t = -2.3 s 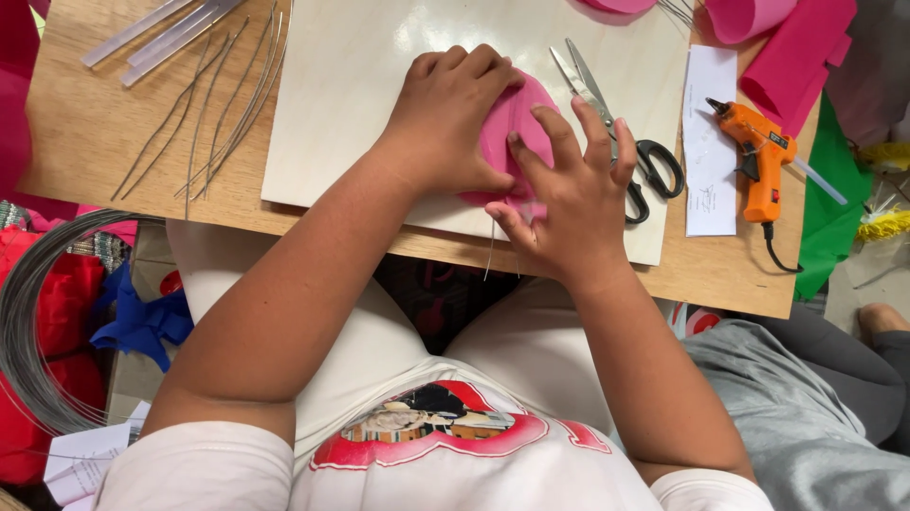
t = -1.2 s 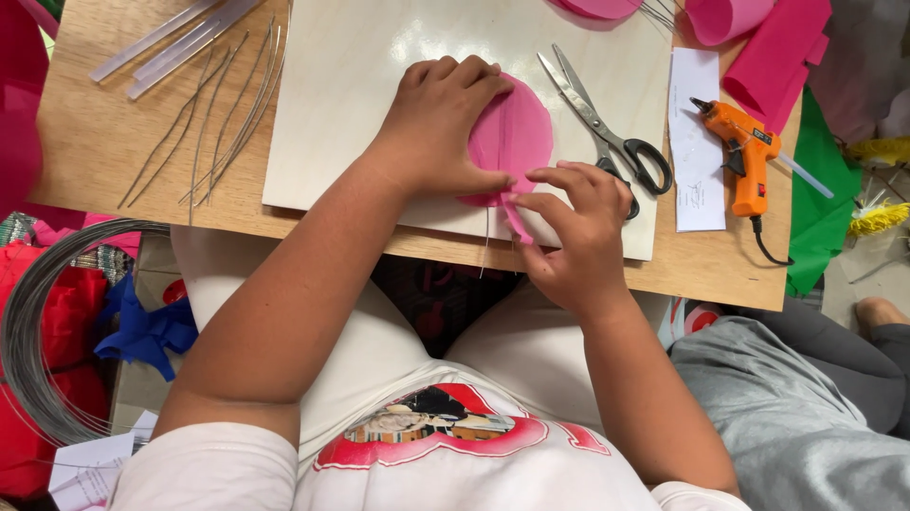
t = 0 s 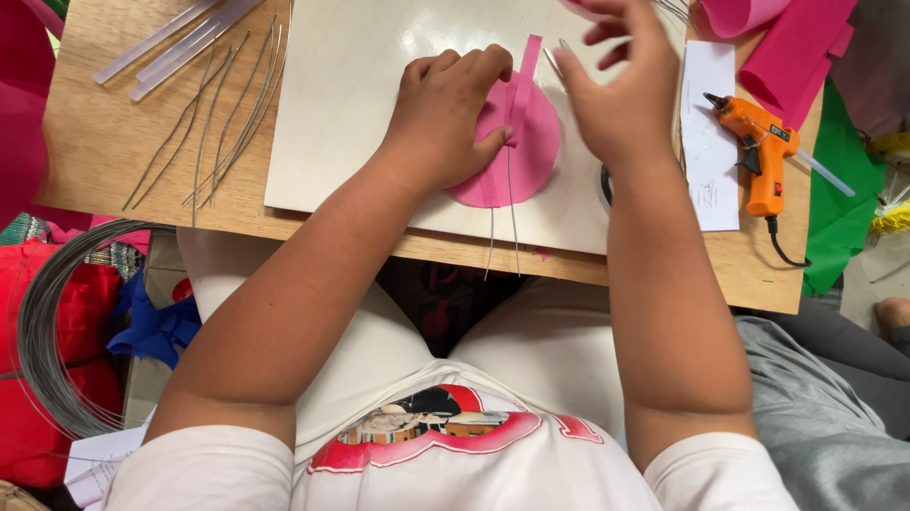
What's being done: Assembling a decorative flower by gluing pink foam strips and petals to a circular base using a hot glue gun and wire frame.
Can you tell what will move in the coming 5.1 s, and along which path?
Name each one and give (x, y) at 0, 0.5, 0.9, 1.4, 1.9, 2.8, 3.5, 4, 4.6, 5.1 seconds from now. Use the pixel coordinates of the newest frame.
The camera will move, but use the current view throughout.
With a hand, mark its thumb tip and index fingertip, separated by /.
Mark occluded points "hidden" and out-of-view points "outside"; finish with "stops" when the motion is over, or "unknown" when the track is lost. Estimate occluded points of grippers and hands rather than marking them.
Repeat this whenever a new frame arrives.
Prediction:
orange hot glue gun: (762, 142) (764, 137) (769, 134) (829, 117) (908, 135) (597, 182) (587, 183) (587, 185) (581, 193) (588, 204)
white paper slip: (710, 136) (710, 136) (710, 136) (730, 126) (711, 135) stops
left hand: (507, 134)/(503, 85) (509, 133)/(531, 100) (508, 128)/(514, 110) (506, 128)/(513, 109) (504, 130)/(513, 106) (520, 215)/(506, 113) (520, 223)/(510, 108) (521, 223)/(511, 110) (519, 207)/(508, 111) (522, 217)/(509, 111)
right hand: (559, 50)/(581, 2) (754, 186)/(788, 171) (769, 181)/(776, 166) (728, 178)/(821, 159) (840, 184)/(874, 150) (591, 204)/(595, 217) (583, 206)/(601, 241) (583, 208)/(601, 241) (579, 217)/(603, 253) (585, 228)/(613, 267)

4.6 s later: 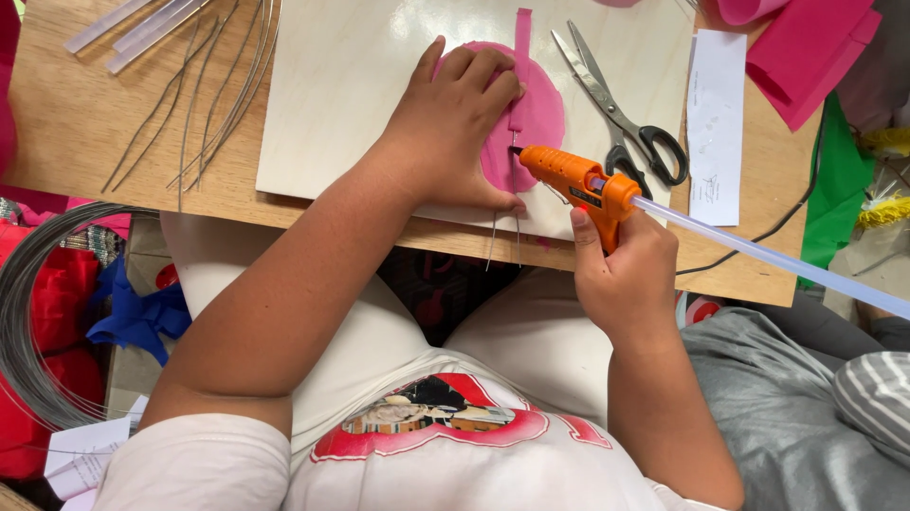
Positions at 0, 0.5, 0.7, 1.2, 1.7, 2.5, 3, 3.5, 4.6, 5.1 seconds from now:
orange hot glue gun: (584, 186) (592, 198) (593, 199) (586, 207) (590, 210) (594, 219) (596, 223) (592, 215) (764, 119) (764, 127)
left hand: (520, 199)/(511, 98) (522, 209)/(512, 99) (524, 206)/(513, 101) (519, 210)/(513, 98) (518, 211)/(513, 99) (518, 215)/(514, 93) (516, 217)/(514, 95) (516, 219)/(513, 98) (514, 218)/(516, 96) (518, 222)/(527, 30)
right hand: (581, 210)/(604, 247) (587, 222)/(614, 263) (589, 223)/(615, 262) (583, 232)/(613, 275) (589, 237)/(621, 280) (593, 247)/(626, 290) (594, 249)/(626, 290) (591, 246)/(604, 223) (783, 141)/(794, 152) (544, 86)/(544, 113)

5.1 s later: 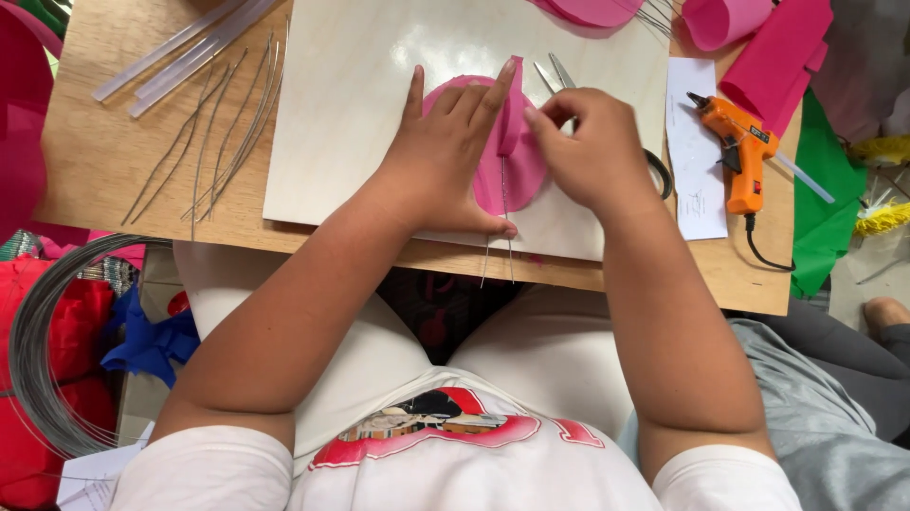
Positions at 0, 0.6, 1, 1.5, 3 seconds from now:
narrow pink foam strip: (510, 108) (515, 146) (514, 170) (508, 201) (505, 200)
left hand: (514, 238)/(512, 63) (507, 229)/(514, 105) stops
right hand: (531, 112)/(533, 136) (521, 168)/(526, 168) (516, 180)/(515, 174) (524, 214)/(502, 203) (515, 253)/(500, 247)

